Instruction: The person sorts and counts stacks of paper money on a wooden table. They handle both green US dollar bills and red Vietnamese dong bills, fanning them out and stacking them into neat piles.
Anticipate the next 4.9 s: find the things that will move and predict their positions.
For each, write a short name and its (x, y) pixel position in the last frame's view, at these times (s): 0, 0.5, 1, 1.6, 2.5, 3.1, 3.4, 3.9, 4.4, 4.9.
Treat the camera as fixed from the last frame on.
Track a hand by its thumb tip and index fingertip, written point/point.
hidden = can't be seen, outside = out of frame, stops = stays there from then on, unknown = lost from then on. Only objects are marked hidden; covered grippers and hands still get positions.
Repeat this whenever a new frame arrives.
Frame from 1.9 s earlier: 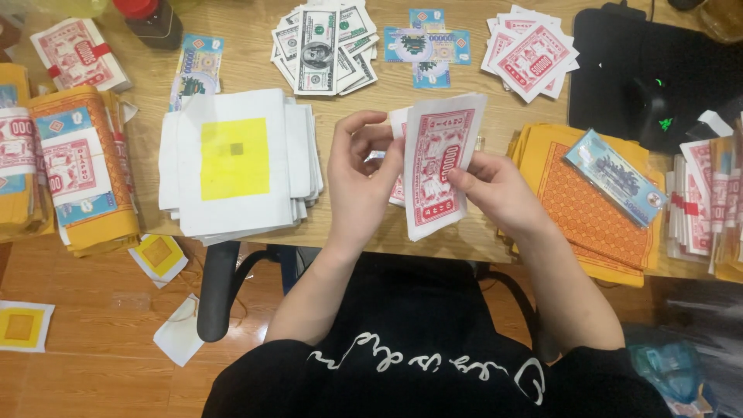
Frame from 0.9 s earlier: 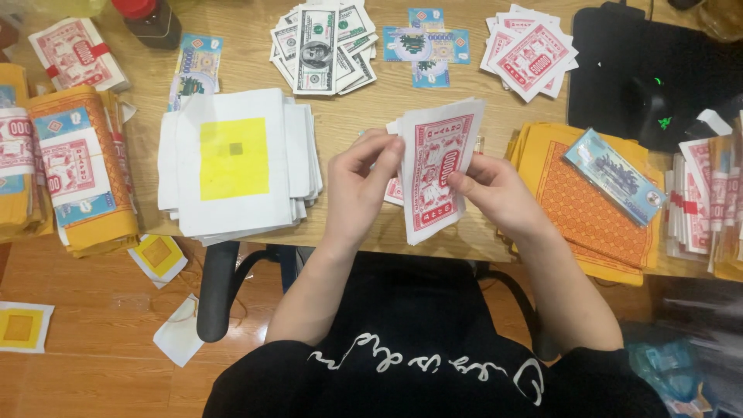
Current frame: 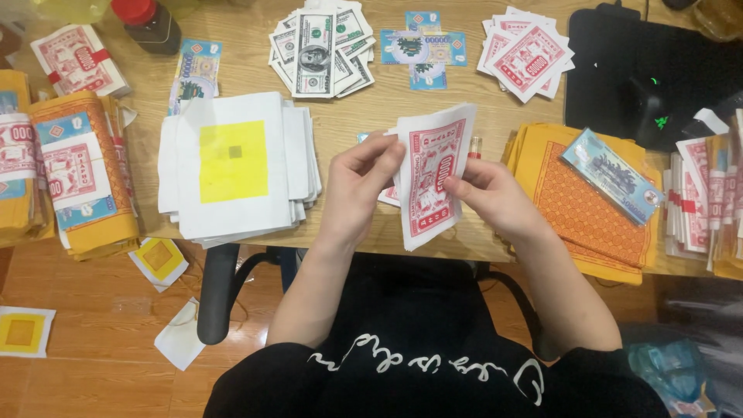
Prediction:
thin stack of red paper notes: (433, 174) (417, 146) (325, 134) (347, 147) (365, 167) stops
thick stack of red paper notes: (389, 195) (389, 195) (417, 160) (439, 125) (385, 147) (342, 159) (337, 163) (397, 176) (421, 202) (422, 207)
red lighter: (475, 147) (475, 147) (475, 147) (475, 147) (475, 147) (476, 154) (472, 139) (491, 142) (436, 204) (424, 216)
left hand: (403, 145)/(411, 138) (401, 148)/(396, 132) (316, 138)/(311, 124) (338, 139)/(326, 116) (355, 133)/(395, 111) (316, 138)/(356, 114) (312, 136)/(355, 112) (379, 145)/(428, 130) (402, 164)/(454, 160) (391, 168)/(452, 163)
right hand: (438, 181)/(429, 170) (427, 159)/(426, 145) (409, 214)/(405, 184) (458, 159)/(449, 146) (430, 205)/(416, 170) (467, 174)/(461, 166) (471, 163)/(472, 146) (498, 142)/(468, 122) (433, 223)/(420, 209) (423, 224)/(421, 203)

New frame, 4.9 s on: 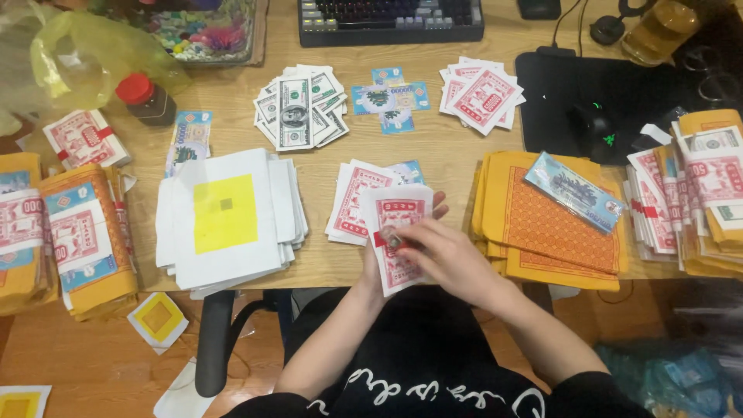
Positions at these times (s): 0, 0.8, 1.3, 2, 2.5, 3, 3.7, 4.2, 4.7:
thick stack of red paper notes: (401, 237) (396, 231) (388, 222) (381, 235) (380, 230) (373, 226) (376, 224) (400, 208) (276, 172)
red lighter: (394, 242) (389, 252) (377, 221) (389, 238) (377, 235) (370, 234) (378, 220) (390, 217) (438, 210)
left hand: (371, 205)/(427, 195) (365, 216)/(409, 212) (344, 207)/(396, 195) (345, 205)/(393, 190) (336, 216)/(387, 196) (337, 214)/(390, 190) (349, 211)/(363, 185) (396, 228)/(391, 213) (263, 193)/(247, 181)
right hand: (401, 251)/(397, 232) (402, 246)/(395, 233) (388, 244)/(386, 229) (402, 239)/(392, 223) (382, 243)/(384, 226) (377, 243)/(378, 230) (376, 239)/(381, 217) (399, 223)/(397, 206) (443, 218)/(442, 205)

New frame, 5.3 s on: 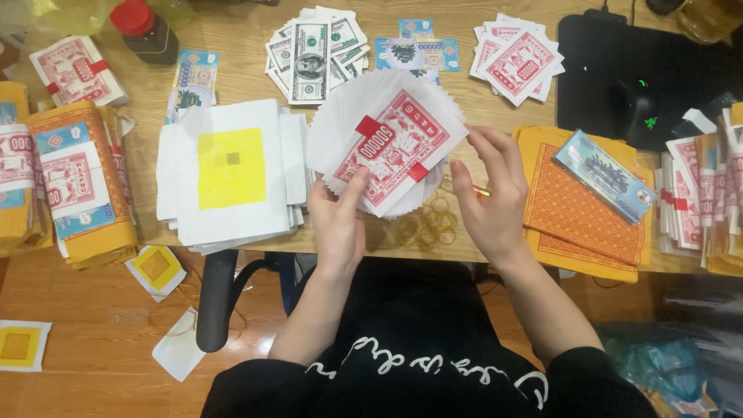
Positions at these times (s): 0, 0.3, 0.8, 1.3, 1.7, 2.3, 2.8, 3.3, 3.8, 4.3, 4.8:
thin stack of red paper notes: (359, 171) (359, 171) (359, 171) (359, 171) (359, 171) (351, 181) (369, 120) (408, 61) (413, 78) (546, 50) (513, 71)
thick stack of red paper notes: (387, 142) (392, 146) (367, 148) (244, 129) (246, 131) (241, 134) (240, 135) (249, 135) (250, 135) (266, 130) (401, 131)
red notes with red paper band: hidden hidden (401, 127) (432, 146) (384, 167) (383, 180) (392, 123) (418, 63) (418, 80) (547, 51) (513, 71)
left hand: (369, 166)/(350, 152) (378, 169)/(356, 152) (356, 162)/(348, 143) (250, 158)/(239, 161) (246, 157)/(230, 159) (240, 152)/(227, 155) (243, 158)/(243, 145) (253, 158)/(242, 142) (255, 157)/(254, 143) (271, 153)/(270, 141) (395, 151)/(379, 140)
right hand: (456, 159)/(467, 128) (447, 143)/(462, 135) (468, 117)/(473, 108) (446, 106)/(438, 101) (370, 160)/(364, 162) (374, 184)/(348, 171) (407, 117)/(408, 113) (431, 63)/(430, 47) (429, 82)/(426, 75) (565, 42)/(560, 31) (456, 123)/(432, 114)

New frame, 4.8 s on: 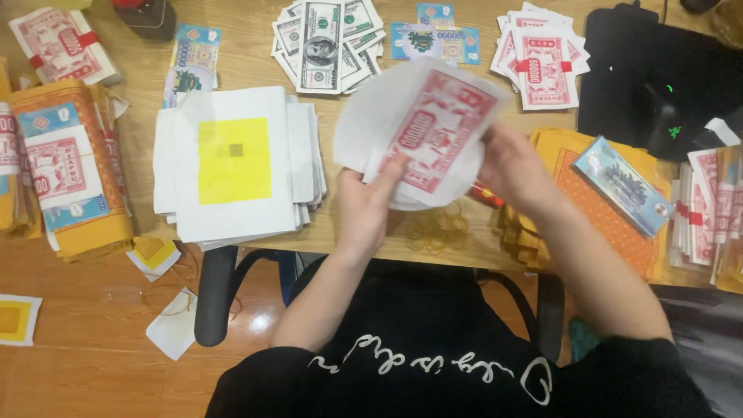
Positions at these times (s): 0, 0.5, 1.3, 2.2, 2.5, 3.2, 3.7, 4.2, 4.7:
thick stack of red paper notes: (420, 134) (499, 164) (500, 170) (494, 175) (491, 177) (491, 181) (486, 216) (493, 254) (479, 245)
small batch of red paper notes: hidden hidden hidden hidden hidden hidden (451, 164) (476, 211) (454, 205)
left hand: (412, 154)/(394, 140) (416, 172)/(419, 157) (414, 173)/(414, 154) (419, 174)/(408, 148) (428, 181)/(427, 165) (438, 196)/(437, 180) (455, 219)/(455, 200) (459, 243)/(471, 233) (446, 240)/(453, 223)
right hand: (483, 130)/(455, 117) (492, 178)/(495, 157) (491, 180)/(494, 155) (487, 183)/(487, 162) (485, 182)/(481, 161) (482, 188)/(478, 165) (571, 210)/(500, 156) (499, 231)/(462, 131) (447, 217)/(439, 174)

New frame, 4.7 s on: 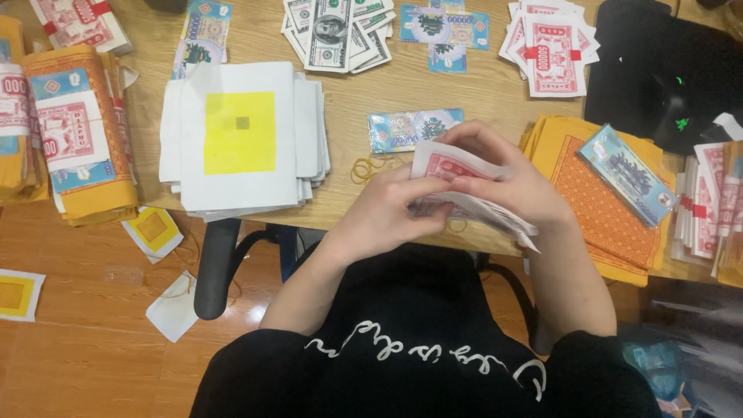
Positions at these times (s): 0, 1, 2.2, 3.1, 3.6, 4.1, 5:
thick stack of red paper notes: (482, 214) (412, 130) (501, 154) (500, 164) (498, 223) (477, 209) (416, 122)
small batch of red paper notes: (459, 166) (574, 38) (577, 43) (577, 43) (577, 43) (577, 43) hidden
small batch of red paper notes: hidden hidden hidden hidden (486, 178) (496, 162) (568, 35)
left hand: (449, 210)/(457, 191) (388, 137)/(385, 138) (434, 129)/(440, 127) (442, 147)/(443, 122) (448, 221)/(470, 201) (430, 200)/(449, 185) (399, 135)/(396, 128)
right hand: (451, 186)/(445, 145) (609, 37)/(611, 38) (487, 168)/(490, 147) (484, 176)/(490, 149) (608, 176)/(544, 120) (543, 143)/(540, 134) (573, 89)/(553, 95)

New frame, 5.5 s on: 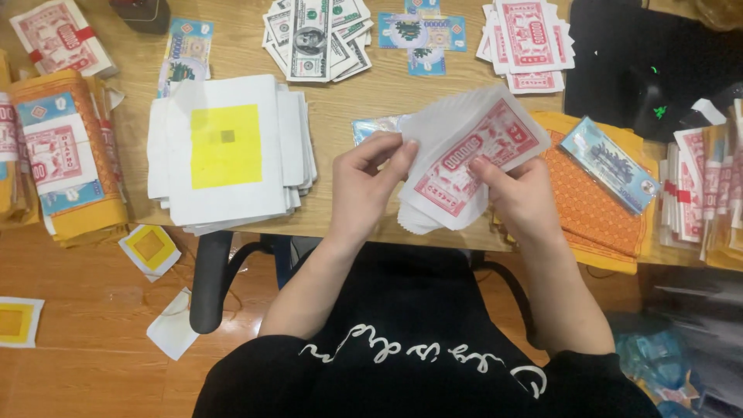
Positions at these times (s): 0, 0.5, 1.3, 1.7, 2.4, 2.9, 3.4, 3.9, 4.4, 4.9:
thick stack of red paper notes: (470, 159) (471, 167) (467, 176) (474, 203) (470, 217) (400, 151) (424, 162) (443, 182) (452, 179) (453, 179)
small batch of red paper notes: hidden hidden hidden (451, 163) (454, 166) (563, 17) (518, 38) stops
left hand: (414, 147)/(414, 143) (412, 141)/(416, 141) (418, 148)/(410, 121) (435, 203)/(451, 185) (435, 212)/(445, 193) (381, 161)/(380, 152) (410, 164)/(408, 157) (428, 183)/(421, 173) (405, 164)/(404, 164) (404, 153)/(406, 152)
right hand: (461, 155)/(469, 161) (466, 165)/(471, 156) (465, 177)/(471, 157) (496, 191)/(470, 157) (440, 187)/(434, 137) (601, 12)/outside (604, 12)/(609, 2) (453, 187)/(460, 159) (452, 181)/(458, 169) (453, 178)/(457, 160)

